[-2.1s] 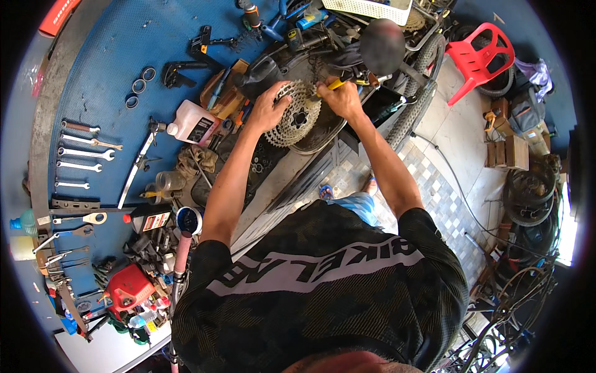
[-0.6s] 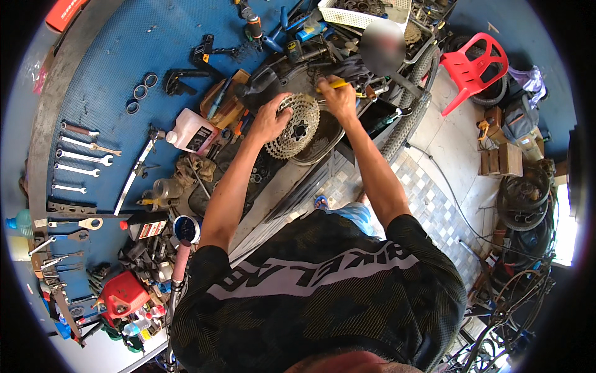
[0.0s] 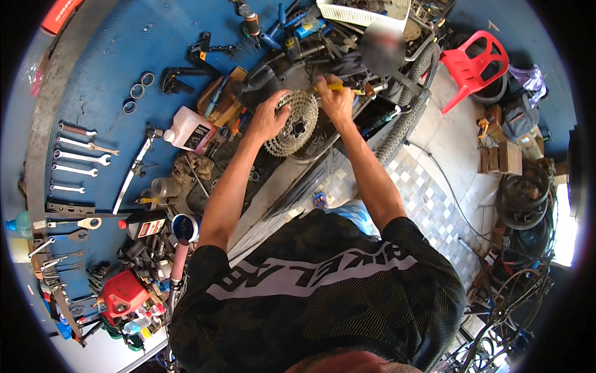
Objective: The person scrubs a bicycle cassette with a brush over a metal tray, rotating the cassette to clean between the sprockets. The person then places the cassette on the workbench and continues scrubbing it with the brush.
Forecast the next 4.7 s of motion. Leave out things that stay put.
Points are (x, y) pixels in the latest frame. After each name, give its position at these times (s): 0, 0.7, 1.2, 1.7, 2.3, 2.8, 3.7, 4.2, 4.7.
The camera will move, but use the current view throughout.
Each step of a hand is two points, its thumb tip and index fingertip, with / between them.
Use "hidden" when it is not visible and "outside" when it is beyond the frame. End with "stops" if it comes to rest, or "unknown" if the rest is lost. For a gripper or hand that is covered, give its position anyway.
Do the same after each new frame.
yellow-handled brush: (328, 87) (333, 112) (342, 109) (317, 100) (314, 96) (313, 86) (320, 90) (328, 95) (336, 107)
left hand: (290, 103)/(288, 88) (294, 106)/(288, 93) (288, 117)/(277, 101) (292, 111)/(278, 94) (292, 109)/(279, 92) (289, 107)/(280, 93) (288, 110)/(274, 94) stops
right hand: (320, 76)/(326, 86) (324, 113)/(332, 110) (329, 105)/(337, 109) (305, 95)/(313, 101) (308, 89)/(313, 95) (302, 82)/(309, 88) (309, 82)/(315, 91) (318, 89)/(324, 96) (323, 106)/(331, 108)

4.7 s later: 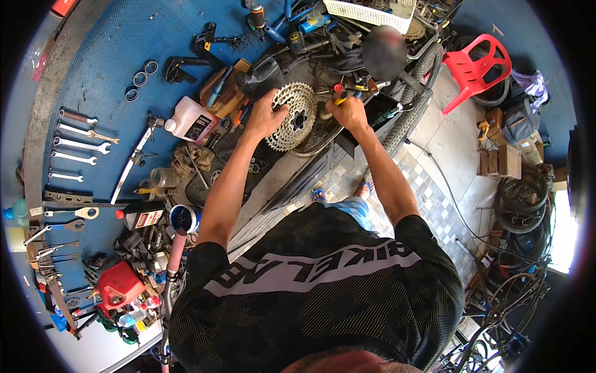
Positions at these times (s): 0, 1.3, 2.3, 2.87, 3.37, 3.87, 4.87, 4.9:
yellow-handled brush: (337, 103) (330, 85) (319, 85) (316, 91) (313, 94) (320, 102) (345, 107) (344, 104)
left hand: (287, 105)/(273, 90) (292, 105)/(280, 88) (296, 103)/(286, 85) (294, 104)/(285, 88) (295, 102)/(286, 86) (293, 103)/(281, 84) (286, 125)/(281, 106) (285, 124)/(280, 104)
right hand: (324, 101)/(332, 103) (319, 76)/(324, 86) (315, 75)/(320, 86) (304, 83)/(311, 90) (306, 84)/(313, 91) (313, 91)/(319, 99) (331, 103)/(337, 106) (330, 98)/(335, 104)

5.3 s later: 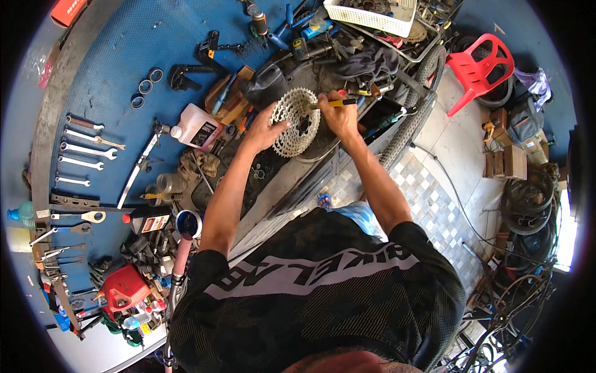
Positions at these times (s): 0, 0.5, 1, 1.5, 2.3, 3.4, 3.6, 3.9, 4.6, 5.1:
yellow-handled brush: (329, 104) (337, 103) (328, 107) (322, 120) (333, 124) (325, 126) (323, 132) (335, 126) (331, 102) (333, 97)
left hand: (294, 121)/(280, 100) (294, 121)/(278, 101) (295, 122)/(279, 100) (292, 117)/(276, 98) (290, 116)/(273, 99) (291, 104)/(272, 93) (293, 104)/(275, 92) (291, 108)/(274, 94) (296, 121)/(282, 96) (298, 119)/(281, 93)
right hand: (318, 96)/(323, 104) (323, 99)/(327, 104) (316, 102)/(322, 108) (314, 111)/(319, 117) (325, 122)/(333, 119) (315, 128)/(320, 126) (312, 133)/(318, 131) (326, 131)/(329, 126) (310, 101)/(314, 103) (319, 92)/(323, 99)

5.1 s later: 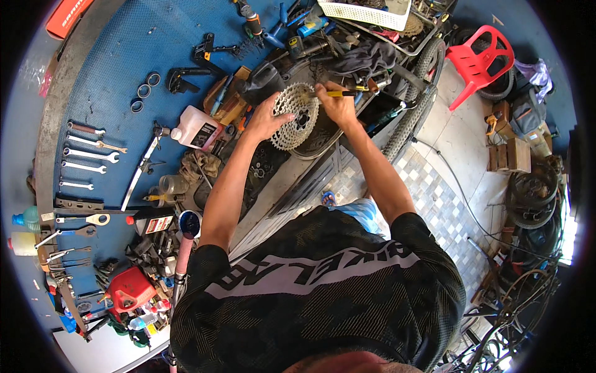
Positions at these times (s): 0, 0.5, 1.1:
yellow-handled brush: (329, 94) (332, 109) (329, 91)
right hand: (315, 89)/(319, 97) (324, 108)/(330, 107) (311, 83)/(315, 94)

